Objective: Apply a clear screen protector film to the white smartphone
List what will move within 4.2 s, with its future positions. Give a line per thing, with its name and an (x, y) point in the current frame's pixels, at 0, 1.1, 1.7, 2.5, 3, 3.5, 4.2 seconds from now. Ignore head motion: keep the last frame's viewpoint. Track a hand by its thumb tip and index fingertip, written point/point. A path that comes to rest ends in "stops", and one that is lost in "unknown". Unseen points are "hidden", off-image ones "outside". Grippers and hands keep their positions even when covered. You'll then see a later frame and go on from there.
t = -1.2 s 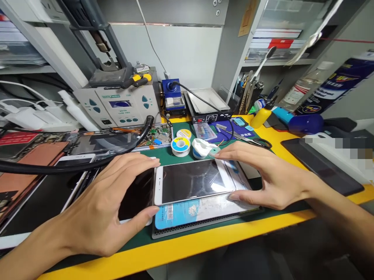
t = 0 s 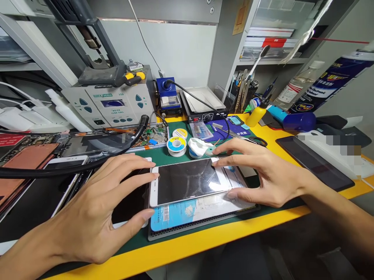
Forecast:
left hand: (146, 203)/(162, 177) (144, 209)/(161, 184) (143, 208)/(161, 187) (141, 205)/(165, 189) (142, 208)/(165, 189) (144, 211)/(165, 187) (149, 231)/(172, 192)
right hand: (229, 195)/(215, 169) (229, 192)/(215, 172) (231, 178)/(214, 166) (233, 176)/(215, 171) (233, 177)/(215, 172) (234, 182)/(212, 172) (233, 195)/(210, 183)

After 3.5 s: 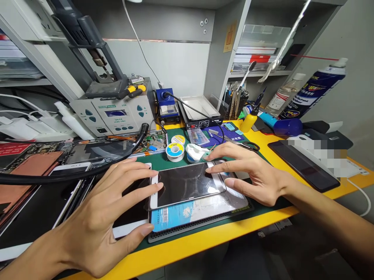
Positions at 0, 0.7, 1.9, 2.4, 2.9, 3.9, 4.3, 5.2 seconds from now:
left hand: (144, 213)/(164, 189) (149, 232)/(170, 194) (155, 243)/(176, 194) (156, 243)/(176, 194) (155, 238)/(174, 191) (162, 240)/(185, 193) (164, 243)/(183, 193) unknown
right hand: (227, 183)/(207, 175) (227, 195)/(205, 185) (225, 204)/(199, 187) (223, 204)/(199, 188) (223, 182)/(203, 173) (228, 205)/(206, 192) (228, 206)/(205, 191) (226, 218)/(198, 189)

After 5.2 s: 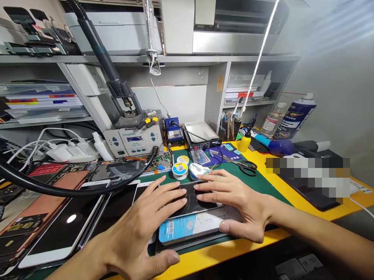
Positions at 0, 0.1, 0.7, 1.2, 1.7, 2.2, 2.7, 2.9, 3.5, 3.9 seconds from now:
right hand: (224, 229)/(198, 200) (223, 230)/(197, 199) (222, 230)/(196, 195) (225, 214)/(206, 177) (223, 213)/(207, 179) (223, 212)/(207, 178) (223, 211)/(207, 179) (224, 210)/(208, 179) (223, 208)/(208, 180) (223, 207)/(209, 178)

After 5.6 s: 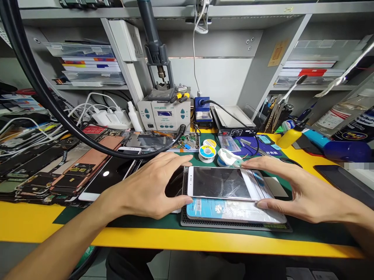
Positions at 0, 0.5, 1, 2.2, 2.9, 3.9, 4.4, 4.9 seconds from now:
left hand: (187, 200)/(190, 159) (186, 200)/(191, 169) (185, 198)/(191, 168) (187, 198)/(191, 166) (188, 197)/(193, 169) (188, 198)/(194, 169) (188, 196)/(192, 170) (189, 199)/(192, 162)

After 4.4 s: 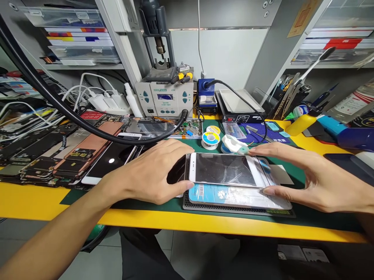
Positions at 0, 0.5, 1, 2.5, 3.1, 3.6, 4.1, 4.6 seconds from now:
left hand: (190, 182)/(195, 156) (191, 184)/(195, 148) (189, 182)/(197, 149) unknown

